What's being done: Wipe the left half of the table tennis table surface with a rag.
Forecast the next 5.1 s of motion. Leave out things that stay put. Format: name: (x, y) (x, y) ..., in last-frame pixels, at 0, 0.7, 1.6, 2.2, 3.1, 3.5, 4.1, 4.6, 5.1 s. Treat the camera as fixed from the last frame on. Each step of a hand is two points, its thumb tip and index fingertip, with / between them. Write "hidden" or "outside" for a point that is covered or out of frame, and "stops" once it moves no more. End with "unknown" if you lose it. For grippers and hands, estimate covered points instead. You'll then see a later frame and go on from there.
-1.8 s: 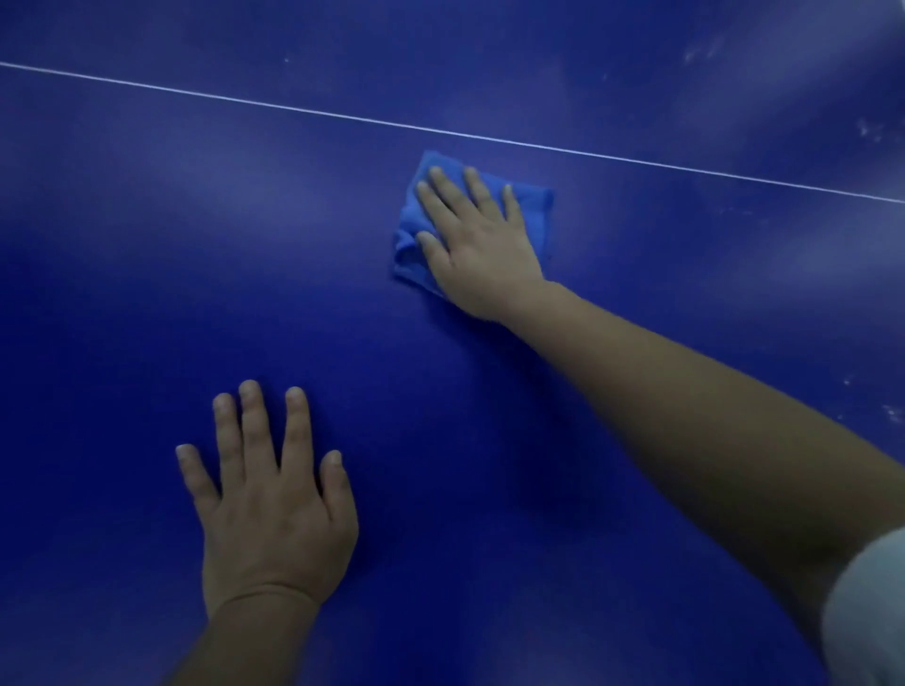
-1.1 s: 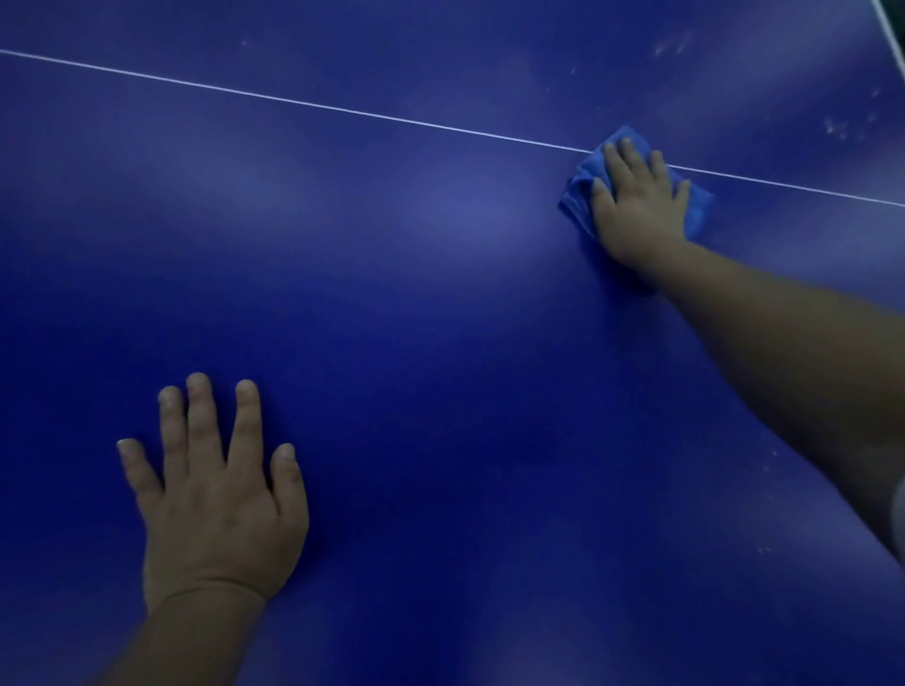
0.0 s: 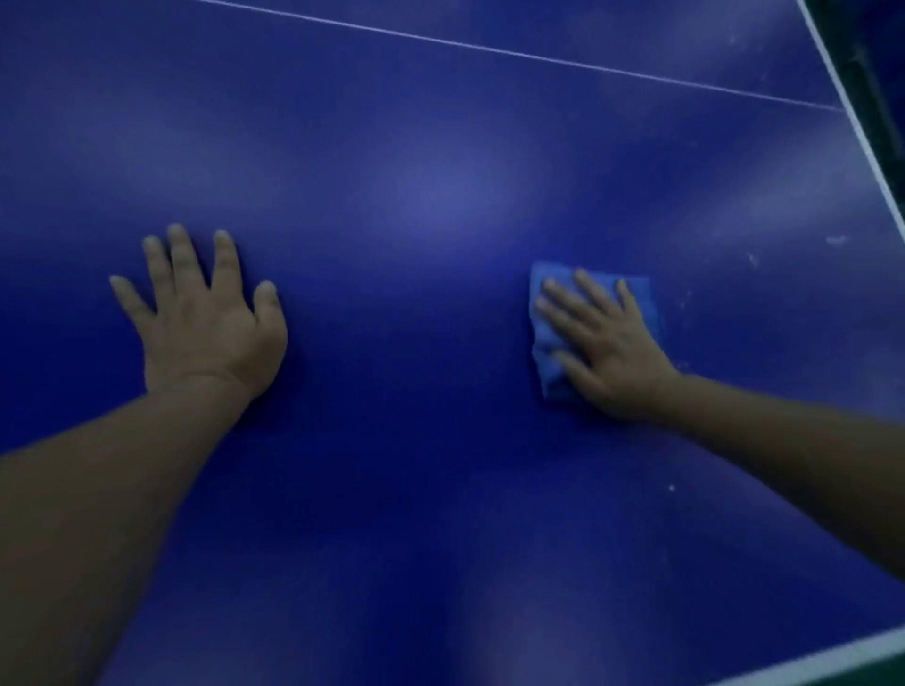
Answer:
blue folded rag: (593, 331) (616, 371) (574, 462) (556, 673) (745, 610) (701, 576) (879, 535) (820, 550) (670, 513)
left hand: (266, 285)/(214, 237) (338, 676)/(314, 581) (328, 671)/(310, 581) (325, 676)/(310, 577) (330, 673)/(315, 574) (334, 673)/(310, 569) (610, 634)/(571, 557) (607, 635)/(568, 559) (602, 636)/(561, 561)
right hand: (553, 349)/(538, 297) (568, 359)/(589, 314) (523, 457)/(539, 401) outside/(497, 603) (709, 557)/(751, 529) (648, 584)/(641, 514) (840, 512)/(858, 473) (777, 558)/(763, 497) (628, 524)/(621, 462)

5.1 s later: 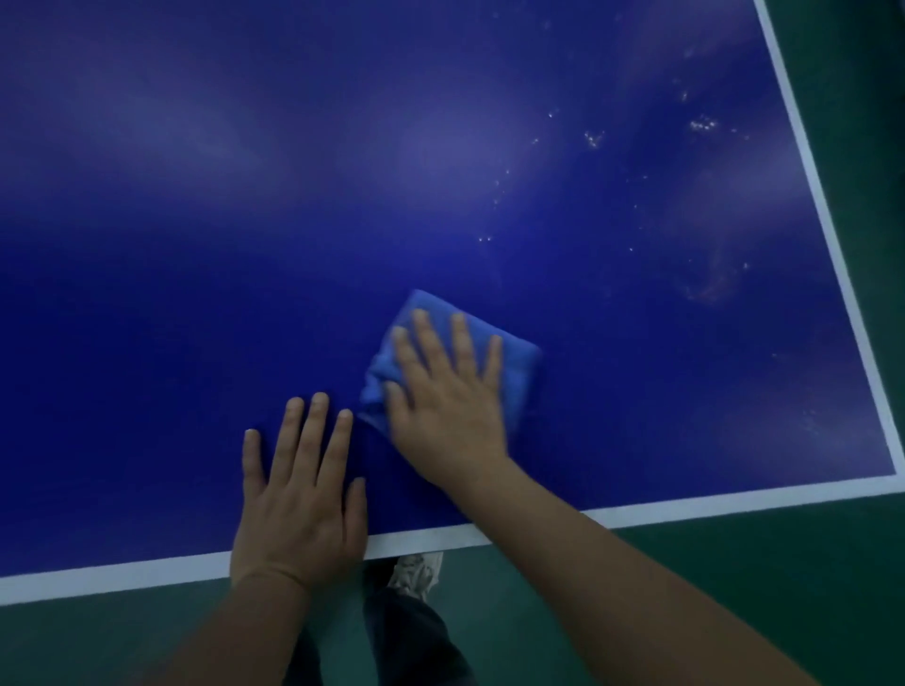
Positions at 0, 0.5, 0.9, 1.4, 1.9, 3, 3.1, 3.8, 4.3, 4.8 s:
blue folded rag: (448, 378) (656, 333) (661, 335) (370, 273) (521, 238) (647, 279) (572, 249) (529, 123) (579, 126) (568, 43)
left hand: (353, 479)/(332, 416) (355, 481)/(336, 418) (356, 479)/(336, 415) (356, 481)/(338, 416) (359, 481)/(341, 416) (338, 228)/(318, 188) (340, 230)/(317, 188) (342, 243)/(322, 205) stops
right hand: (396, 382)/(405, 330) (625, 298)/(662, 279) (616, 321)/(641, 288) (317, 285)/(315, 242) (480, 221)/(503, 183) (605, 256)/(633, 235) (527, 240)/(550, 211) (488, 117)/(502, 87) (538, 113)/(567, 84) (531, 30)/(550, 5)

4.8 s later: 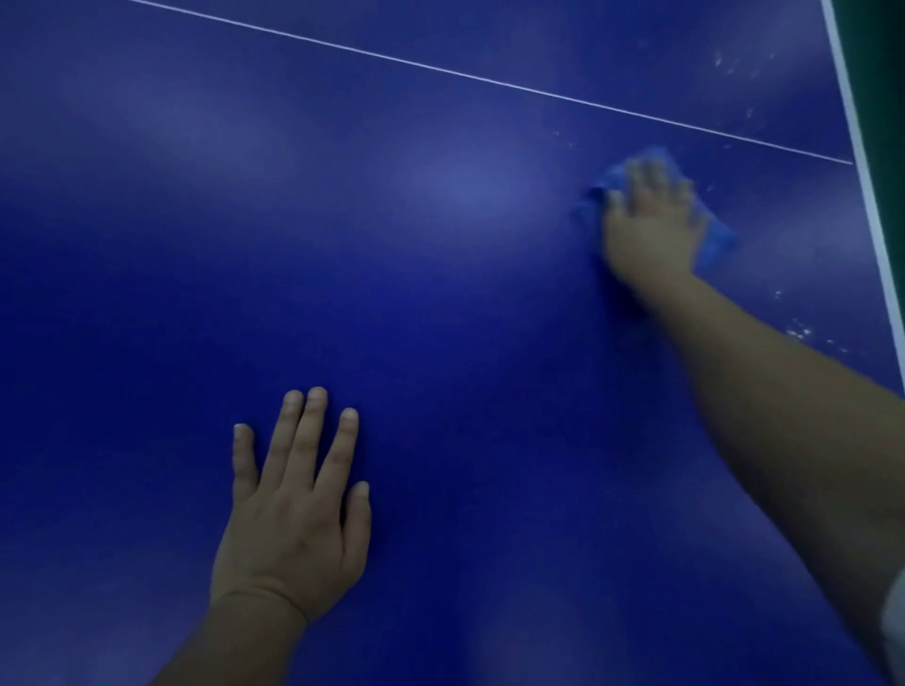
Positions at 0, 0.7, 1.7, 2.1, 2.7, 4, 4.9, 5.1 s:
blue folded rag: (653, 219) (678, 259) (509, 169) (690, 172) (689, 207) (624, 550) outside outside
left hand: (357, 484)/(338, 415) (358, 487)/(342, 418) (367, 474)/(342, 421) (365, 473)/(340, 419) (367, 475)/(340, 416) outside/(405, 667) outside outside
right hand: (613, 200)/(637, 170) (639, 226)/(675, 205) (463, 164)/(474, 124) (652, 153)/(673, 124) (646, 213)/(644, 170) (574, 549)/(590, 482) outside/(713, 674) outside/(724, 634)

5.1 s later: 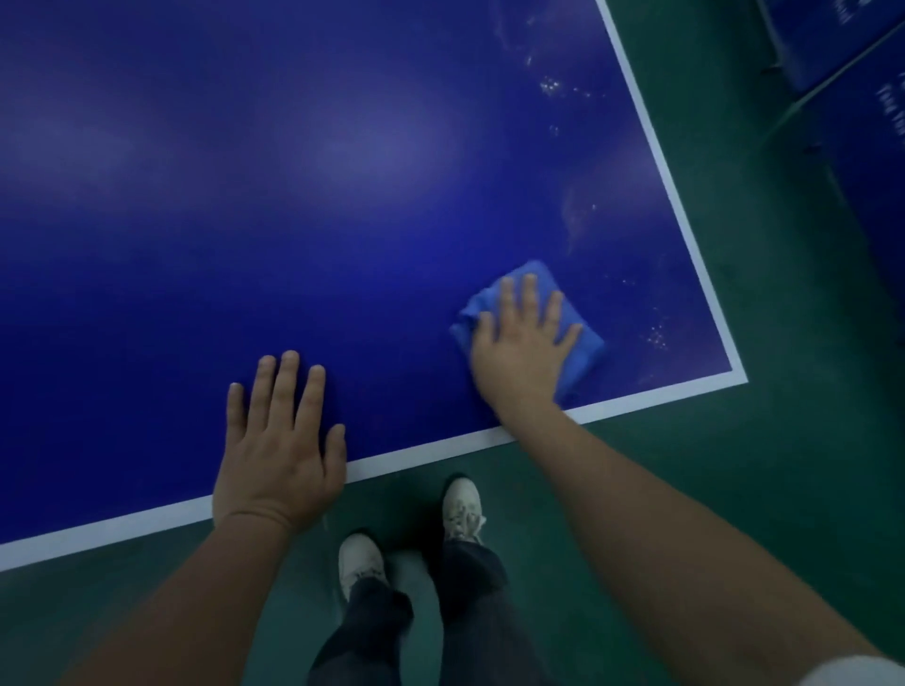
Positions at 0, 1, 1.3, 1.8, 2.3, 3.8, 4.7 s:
blue folded rag: (527, 335) (697, 339) (621, 367) (667, 254) (669, 264) (608, 275) (642, 162)
left hand: (334, 426)/(307, 371) (487, 386)/(449, 339) (482, 385)/(445, 339) (483, 383)/(442, 340) (482, 386)/(441, 341) (483, 364)/(442, 330) (457, 273)/(427, 241)
right hand: (486, 314)/(510, 277) (663, 331)/(673, 297) (583, 365)/(591, 327) (636, 244)/(644, 212) (636, 264)/(635, 232) (571, 283)/(567, 245) (619, 152)/(631, 126)

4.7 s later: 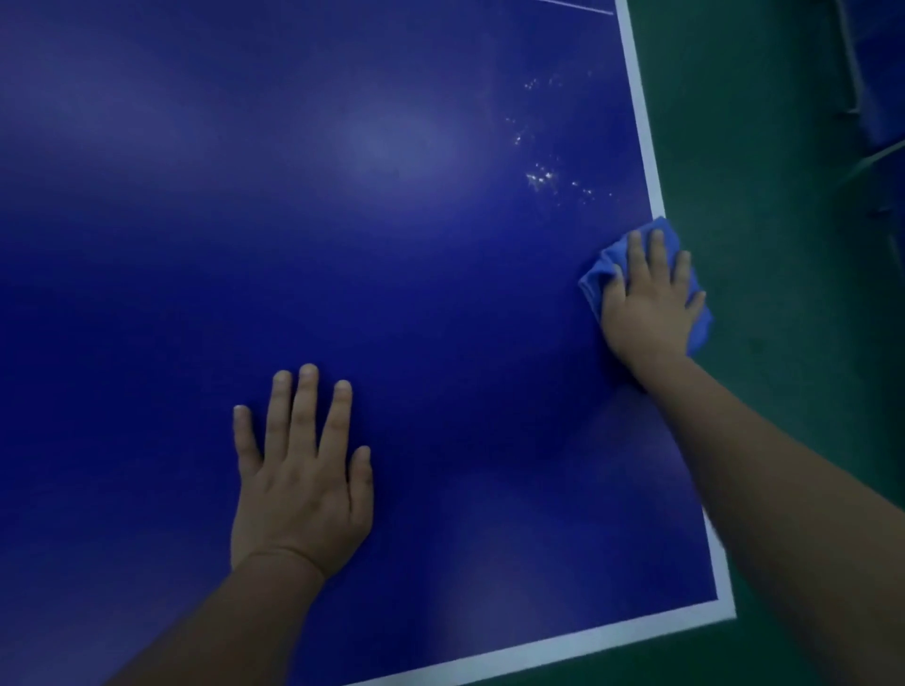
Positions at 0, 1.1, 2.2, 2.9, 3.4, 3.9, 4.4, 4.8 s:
blue folded rag: (649, 289) (351, 292) (643, 240) (528, 361) (668, 479) (665, 485) (610, 313) (618, 226)
left hand: (357, 445)/(332, 385) (354, 451)/(325, 392) (357, 452)/(328, 390) (360, 447)/(332, 380) (405, 536)/(349, 477) (522, 544)/(464, 508) stops
right hand: (620, 272)/(643, 237) (289, 309)/(286, 259) (608, 224)/(637, 192) (478, 368)/(491, 313) (622, 503)/(606, 445) (636, 533)/(599, 483) (572, 330)/(553, 277) (588, 257)/(557, 212)

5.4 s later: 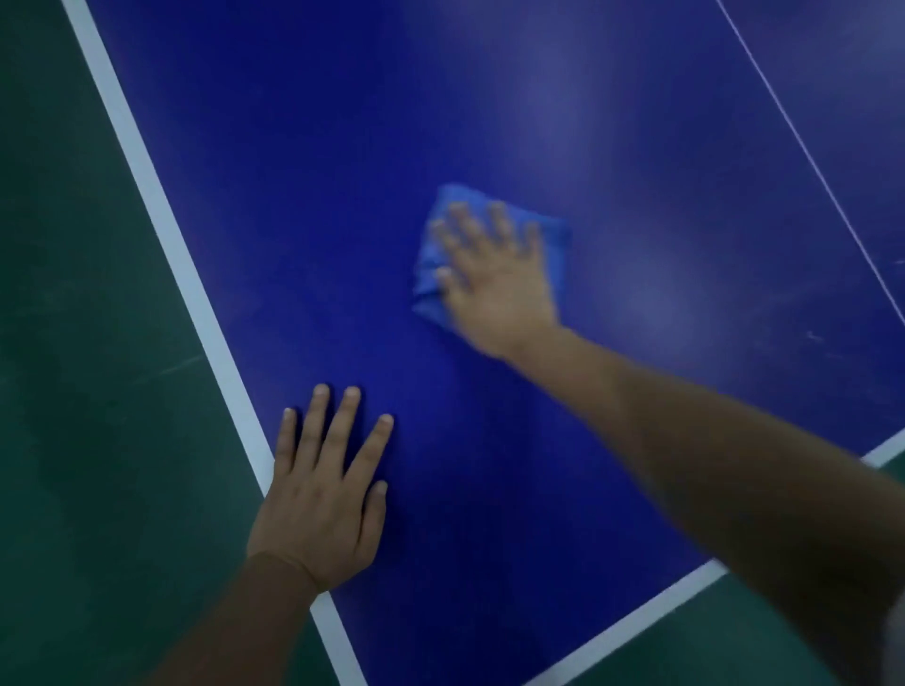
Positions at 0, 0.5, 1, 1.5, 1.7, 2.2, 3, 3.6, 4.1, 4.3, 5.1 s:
blue folded rag: (489, 263) (526, 401) (729, 443) (715, 413) (523, 314) (759, 170) (797, 394) (770, 461) (716, 439) (889, 423) (729, 329)
left hand: (378, 475)/(377, 410) (385, 481)/(377, 416) (527, 510)/(489, 452) (617, 465)/(572, 416) (611, 466)/(562, 416) (622, 460)/(571, 423) (613, 469)/(571, 420) (619, 470)/(573, 421) (627, 470)/(581, 416) (629, 470)/(578, 416) (710, 408)/(660, 363)
right hand: (447, 274)/(443, 228) (480, 408)/(484, 356) (691, 421)/(703, 375) (673, 422)/(660, 373) (491, 336)/(468, 293) (719, 159)/(730, 124) (762, 424)/(729, 384) (727, 488)/(705, 433) (675, 458)/(669, 402) (847, 415)/(846, 370) (693, 342)/(681, 296)

